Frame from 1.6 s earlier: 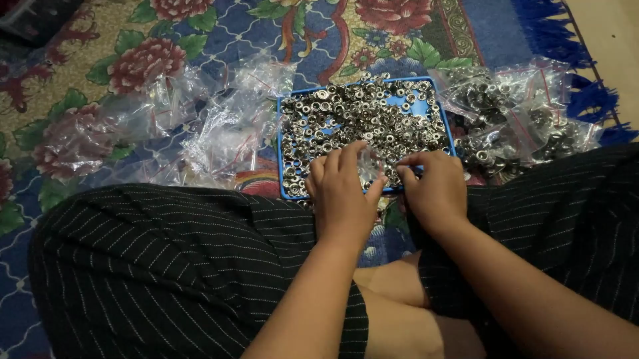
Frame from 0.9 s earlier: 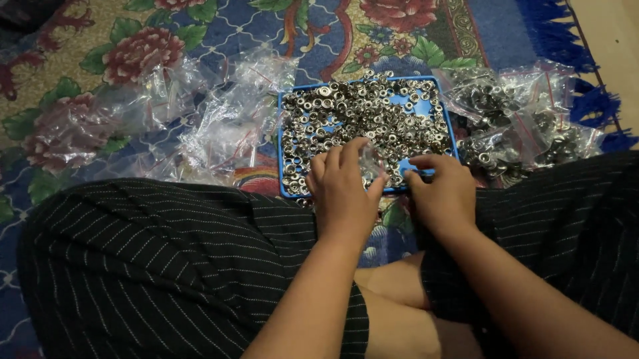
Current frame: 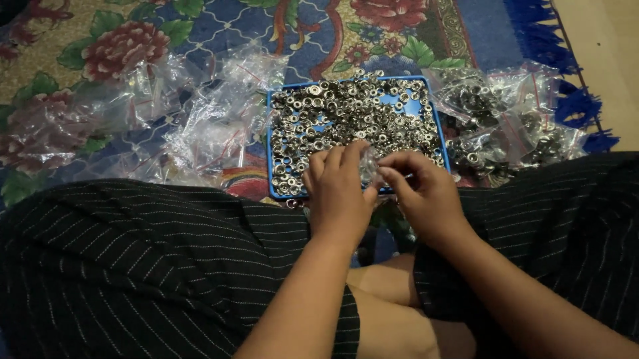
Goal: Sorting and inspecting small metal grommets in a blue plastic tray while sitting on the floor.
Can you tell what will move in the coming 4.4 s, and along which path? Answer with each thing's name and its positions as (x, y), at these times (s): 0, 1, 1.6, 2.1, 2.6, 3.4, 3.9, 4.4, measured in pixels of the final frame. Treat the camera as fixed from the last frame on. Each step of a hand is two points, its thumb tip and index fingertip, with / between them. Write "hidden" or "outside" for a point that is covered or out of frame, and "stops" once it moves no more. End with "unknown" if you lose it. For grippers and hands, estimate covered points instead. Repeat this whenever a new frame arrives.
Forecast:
small clear plastic bag: (368, 167) (360, 160) (362, 167) (354, 162) (362, 165) (356, 162) (345, 158) (353, 164)
left hand: (375, 191)/(364, 149) (373, 177)/(352, 142) (372, 190)/(357, 151) (365, 182)/(349, 146) (371, 186)/(360, 146) (364, 180)/(351, 142) (363, 169)/(339, 137) (367, 175)/(346, 142)
right hand: (379, 171)/(378, 164) (391, 177)/(394, 170) (386, 167)/(389, 160) (386, 178)/(390, 167) (388, 164)/(389, 157) (380, 162)/(380, 152) (386, 172)/(390, 161) (380, 164)/(383, 160)

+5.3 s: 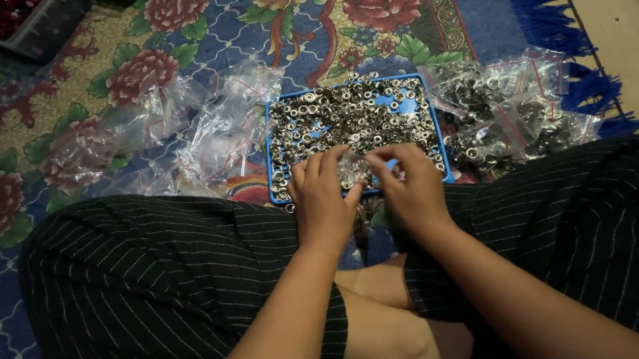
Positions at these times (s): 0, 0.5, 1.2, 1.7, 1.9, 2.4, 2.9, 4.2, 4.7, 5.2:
small clear plastic bag: (352, 170) (345, 166) (355, 170) (321, 152) (349, 159) (335, 155) (355, 164) (363, 171) (354, 165) (360, 167)
left hand: (361, 187)/(345, 150) (359, 180)/(338, 148) (365, 190)/(350, 153) (341, 147)/(310, 132) (369, 175)/(342, 143) (351, 164)/(326, 137) (368, 182)/(347, 148) (371, 191)/(358, 155) (366, 182)/(347, 146) (368, 185)/(353, 153)
right hand: (371, 161)/(371, 156) (384, 182)/(387, 181) (367, 173)/(360, 161) (386, 182)/(389, 175) (380, 166)/(386, 162) (398, 173)/(405, 163) (400, 185)/(398, 181) (392, 172)/(390, 162) (391, 181)/(395, 173) (394, 178)/(399, 180)

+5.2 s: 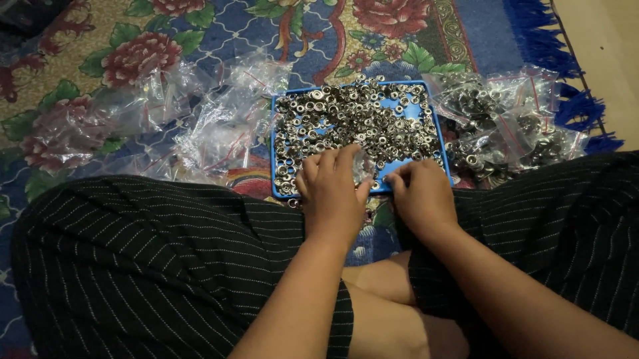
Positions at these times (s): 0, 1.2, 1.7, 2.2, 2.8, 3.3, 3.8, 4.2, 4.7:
right hand: (393, 179)/(397, 182) (378, 168)/(376, 160) (397, 178)/(398, 170) (398, 172)/(406, 161) (403, 175)/(412, 176) (400, 176)/(409, 176) (390, 159)/(397, 156) (378, 167)/(381, 162) (401, 158)/(402, 152)

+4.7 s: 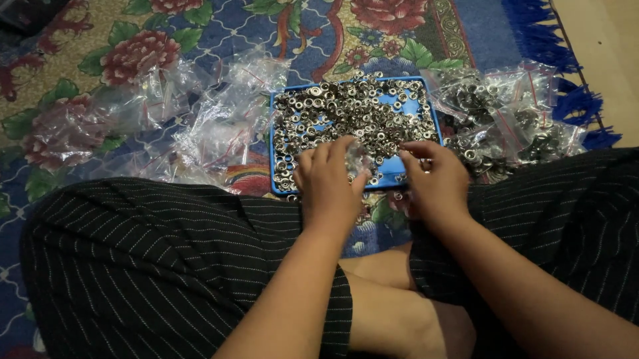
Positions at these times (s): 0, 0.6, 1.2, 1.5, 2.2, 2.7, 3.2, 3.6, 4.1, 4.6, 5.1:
small clear plastic bag: (356, 160) (354, 155) (368, 168) (350, 160) (362, 160) (350, 157) (342, 153) (342, 155) (349, 160) (365, 170) (348, 159)
left hand: (365, 178)/(351, 143) (366, 170)/(347, 138) (373, 189)/(366, 152) (365, 166)/(345, 139) (370, 179)/(357, 142) (362, 169)/(344, 139) (356, 164)/(333, 136) (356, 165)/(332, 135) (363, 172)/(342, 139) (371, 193)/(361, 154) (364, 169)/(339, 140)
right hand: (403, 158)/(404, 152) (416, 165)/(417, 156) (376, 166)/(378, 143) (409, 172)/(424, 158) (399, 160)/(412, 135) (401, 176)/(406, 160) (403, 195)/(404, 182) (403, 172)/(407, 165) (401, 182)/(401, 176) (379, 168)/(379, 147) (405, 180)/(407, 170)

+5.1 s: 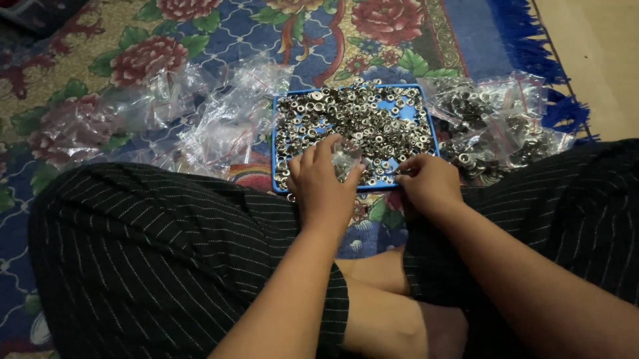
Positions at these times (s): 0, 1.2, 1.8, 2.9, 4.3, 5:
small clear plastic bag: (346, 159) (352, 158) (361, 168) (359, 169) (360, 165) (355, 160)
left hand: (361, 169)/(338, 140) (358, 173)/(346, 143) (366, 187)/(354, 151) (366, 188)/(359, 156) (368, 182)/(357, 151) (367, 172)/(349, 148)
right hand: (400, 182)/(402, 173) (391, 181)/(394, 171) (380, 184)/(381, 173) (372, 174)/(372, 168) (380, 163)/(372, 158) (390, 177)/(389, 169)

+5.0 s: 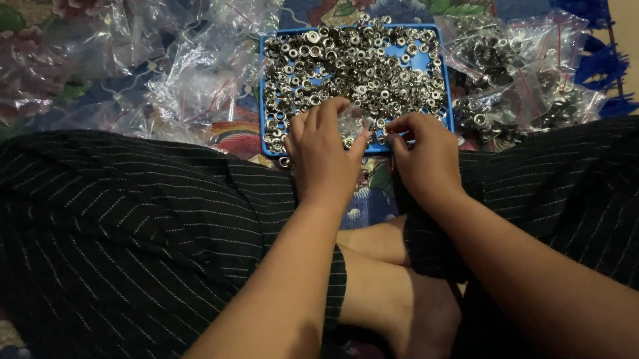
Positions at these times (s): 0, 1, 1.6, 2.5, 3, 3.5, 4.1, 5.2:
small clear plastic bag: (352, 123) (357, 126) (359, 130) (356, 129) (365, 136) (365, 135) (363, 133) (270, 98)
left hand: (366, 136)/(346, 109) (371, 144)/(352, 111) (366, 150)/(355, 115) (370, 144)/(350, 112) (372, 155)/(365, 120) (371, 154)/(363, 119) (371, 154)/(361, 118) (288, 84)/(256, 82)
right hand: (391, 141)/(390, 132) (386, 148)/(393, 139) (372, 130)/(374, 122) (398, 145)/(401, 134) (381, 132)/(387, 109) (376, 139)/(382, 117) (377, 137)/(383, 114) (322, 102)/(334, 64)

